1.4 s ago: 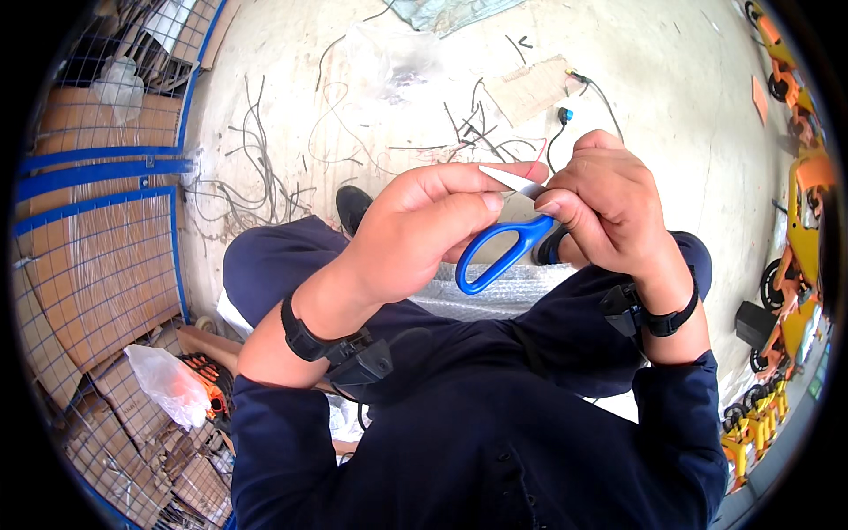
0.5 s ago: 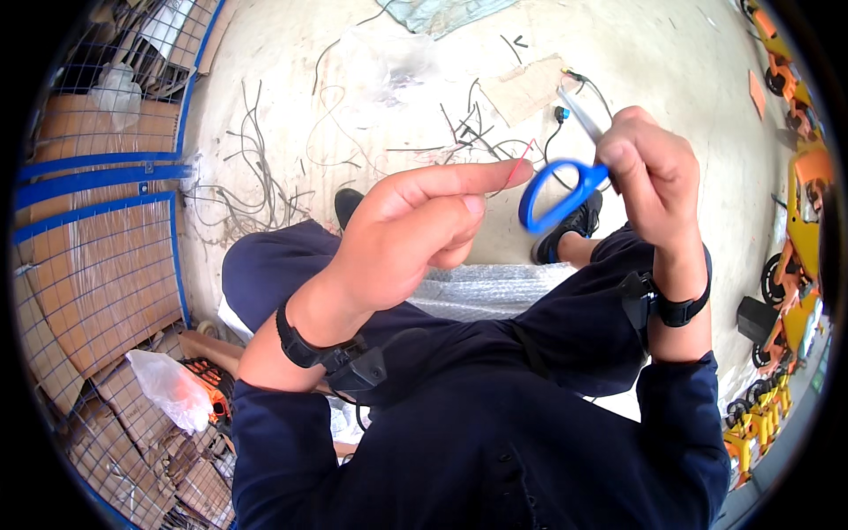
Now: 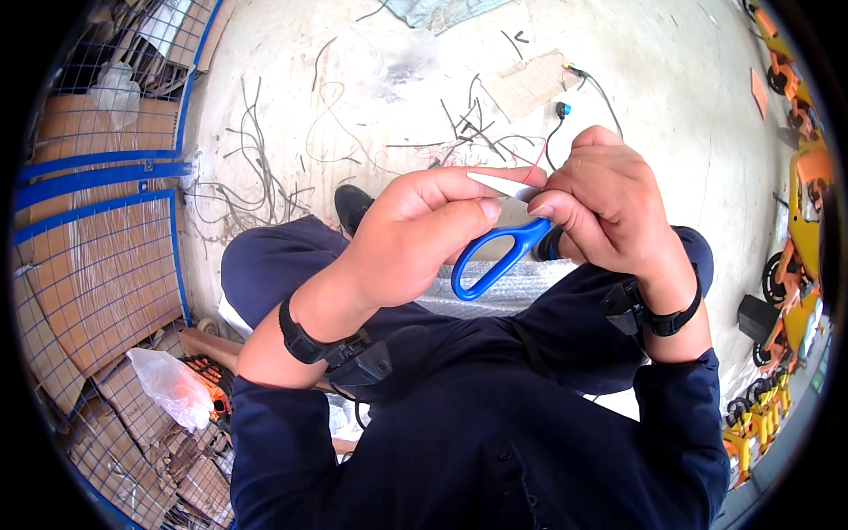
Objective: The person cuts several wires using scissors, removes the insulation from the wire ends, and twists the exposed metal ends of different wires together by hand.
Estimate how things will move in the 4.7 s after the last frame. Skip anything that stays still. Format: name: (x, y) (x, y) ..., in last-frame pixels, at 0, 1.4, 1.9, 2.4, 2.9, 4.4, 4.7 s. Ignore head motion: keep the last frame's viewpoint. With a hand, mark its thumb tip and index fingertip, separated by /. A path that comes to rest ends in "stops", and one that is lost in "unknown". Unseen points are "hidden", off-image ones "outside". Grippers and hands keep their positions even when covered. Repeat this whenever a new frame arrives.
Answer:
blue-handled scissors: (539, 212) (547, 196) (535, 217) (572, 163) (541, 219) (538, 224) (537, 216)
thin red wire: (525, 182) (518, 186) (522, 186) (508, 169) (525, 185) stops
left hand: (491, 208)/(528, 187) (475, 205)/(523, 186) (483, 211)/(530, 184) (462, 210)/(510, 179) (483, 217)/(527, 187) stops
right hand: (532, 208)/(549, 206) (539, 185)/(550, 187) (526, 217)/(546, 213) (569, 161)/(570, 165) (532, 217)/(545, 216) (530, 225)/(549, 221) (528, 216)/(548, 212)

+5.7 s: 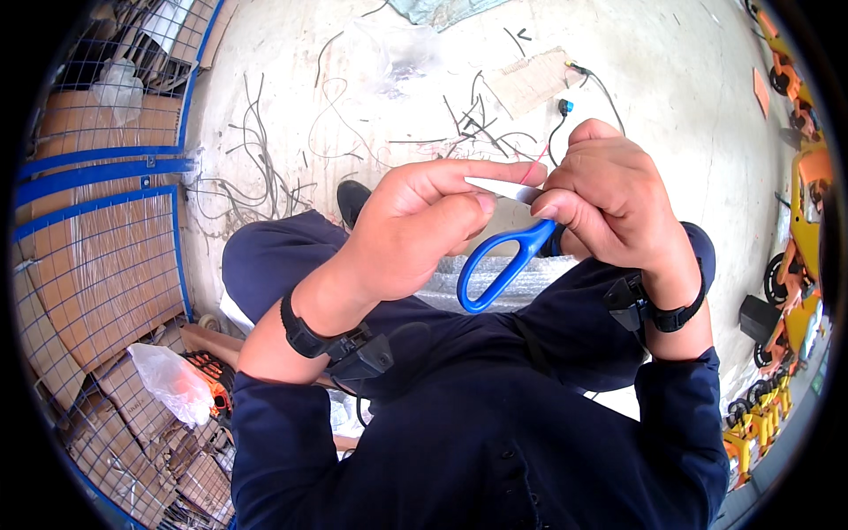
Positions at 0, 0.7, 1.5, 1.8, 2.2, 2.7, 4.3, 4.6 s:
blue-handled scissors: (542, 211) (541, 206) (545, 207) (539, 210) (541, 206) (546, 209) (532, 190) (536, 201)
thin red wire: (526, 175) (524, 173) (527, 173) (528, 171) (530, 171) (535, 174) (500, 145) (505, 135)
left hand: (485, 203)/(531, 176) (488, 207)/(530, 177) (484, 212)/(529, 179) (489, 208)/(532, 173) (488, 210)/(530, 176) (488, 218)/(533, 178) (461, 179)/(502, 126) (469, 170)/(509, 119)
right hand: (531, 211)/(553, 206) (529, 207)/(549, 202) (535, 204)/(551, 202) (530, 211)/(548, 205) (530, 207)/(552, 202) (534, 209)/(555, 204) (538, 198)/(540, 192) (535, 174)/(544, 155)

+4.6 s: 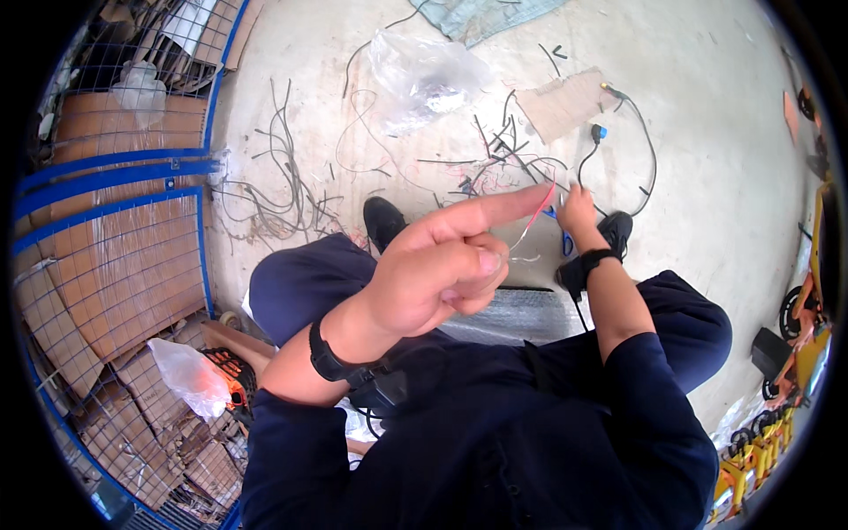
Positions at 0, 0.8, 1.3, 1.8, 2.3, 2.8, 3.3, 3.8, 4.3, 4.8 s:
blue-handled scissors: (562, 228) (557, 265) stops
thin red wire: (535, 217) (567, 252) (562, 244) (561, 254) (561, 244) (543, 225) (541, 225) (560, 234) (539, 224) (554, 240)
left hand: (494, 260)/(541, 191) (541, 271)/(559, 236) (536, 255)/(548, 240) (537, 259)/(542, 250) (543, 258)/(548, 244) (527, 239)/(529, 225) (529, 244)/(532, 225) (539, 247)/(552, 230) (526, 246)/(534, 235) (536, 257)/(554, 246)
right hand: (563, 202)/(574, 182) (585, 231)/(580, 260) (575, 229)/(576, 244) (571, 242)/(577, 243) (582, 233)/(592, 225) (558, 236)/(563, 225) (551, 232)/(561, 230) (569, 234)/(580, 237) (554, 235)/(556, 229) (572, 238)/(563, 237)

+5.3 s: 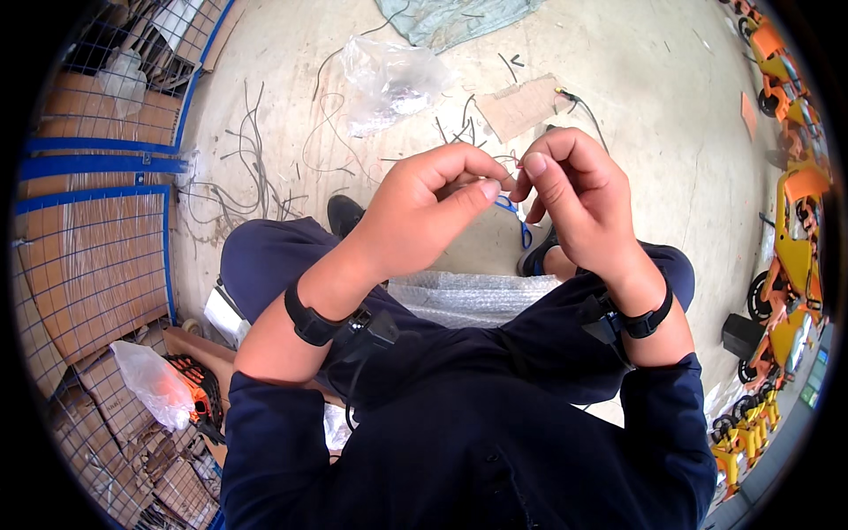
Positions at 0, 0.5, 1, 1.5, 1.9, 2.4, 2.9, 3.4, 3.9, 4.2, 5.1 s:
thin red wire: (513, 170) (506, 173) (509, 176) (518, 170) (519, 169) (502, 144) (502, 164) (506, 183) (518, 236) (531, 244) (507, 176)
left hand: (499, 186)/(508, 182) (491, 178)/(502, 173) (494, 191)/(501, 189) (502, 192)/(518, 188) (495, 187)/(512, 189) (487, 180)/(505, 147) (498, 189)/(503, 160) (494, 182)/(491, 178) (508, 217)/(498, 234) (510, 223)/(505, 245) (498, 187)/(476, 181)
right hand: (531, 163)/(524, 167) (512, 180)/(511, 156) (518, 175)/(516, 171) (544, 142)/(525, 165) (544, 137)/(525, 157) (511, 161)/(500, 177) (506, 187)/(508, 179) (512, 204)/(517, 204) (540, 244)/(553, 257) (561, 248)/(571, 261) (513, 191)/(510, 187)

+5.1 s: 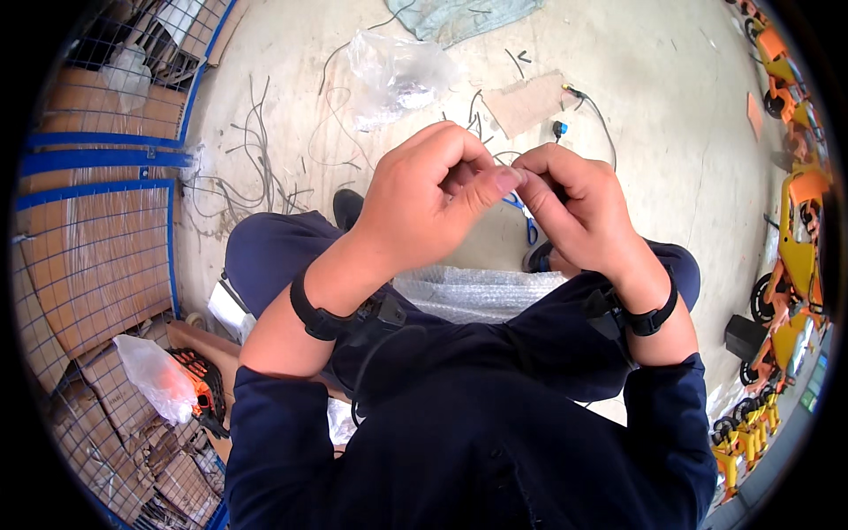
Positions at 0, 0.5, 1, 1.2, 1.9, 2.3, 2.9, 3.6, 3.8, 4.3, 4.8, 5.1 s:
thin red wire: (515, 170) (506, 175) (505, 184) (511, 186) (512, 182) (516, 188) (513, 186) (510, 198) (513, 197) (532, 172) (516, 167) (520, 146)
left hand: (507, 181)/(485, 175) (498, 179)/(486, 187) (490, 161)/(494, 195) (483, 161)/(494, 194) (472, 146)/(478, 195) (512, 192)/(489, 197) (502, 176)/(489, 200) (476, 168)/(479, 215) (472, 167)/(481, 209) (518, 188)/(517, 145) (478, 173)/(481, 169) (364, 131)/(366, 135)
right hand: (522, 185)/(518, 181) (504, 190)/(506, 201) (526, 184)/(516, 197) (535, 184)/(528, 203) (554, 184)/(540, 208) (512, 211)/(505, 205) (517, 198)/(513, 198) (547, 181)/(523, 214) (555, 178)/(529, 212) (571, 148)/(548, 181) (554, 173)/(546, 172) (670, 187)/(656, 189)

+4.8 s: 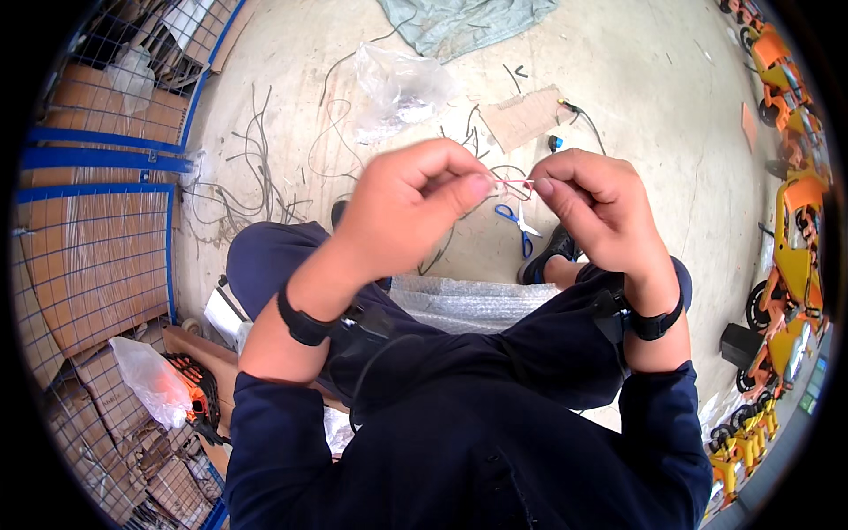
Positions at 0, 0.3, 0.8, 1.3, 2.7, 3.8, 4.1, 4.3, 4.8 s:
thin red wire: (511, 182) (515, 161) (554, 114) (502, 189) (505, 178) (503, 182) (501, 203) stops
left hand: (475, 187)/(478, 183) (366, 145)/(368, 148) (302, 132)/(300, 139) (518, 216)/(490, 195) (474, 181)/(487, 168) (495, 185)/(478, 192) (484, 179)/(488, 205) (475, 172)/(494, 206) (487, 188)/(474, 201)
right hand: (548, 187)/(540, 186) (657, 198)/(644, 200) (771, 183)/(767, 188) (520, 190)/(511, 189) (526, 189)/(528, 192) (508, 205)/(493, 210) (529, 200)/(503, 223) (537, 199)/(511, 224) (518, 211)/(501, 219)

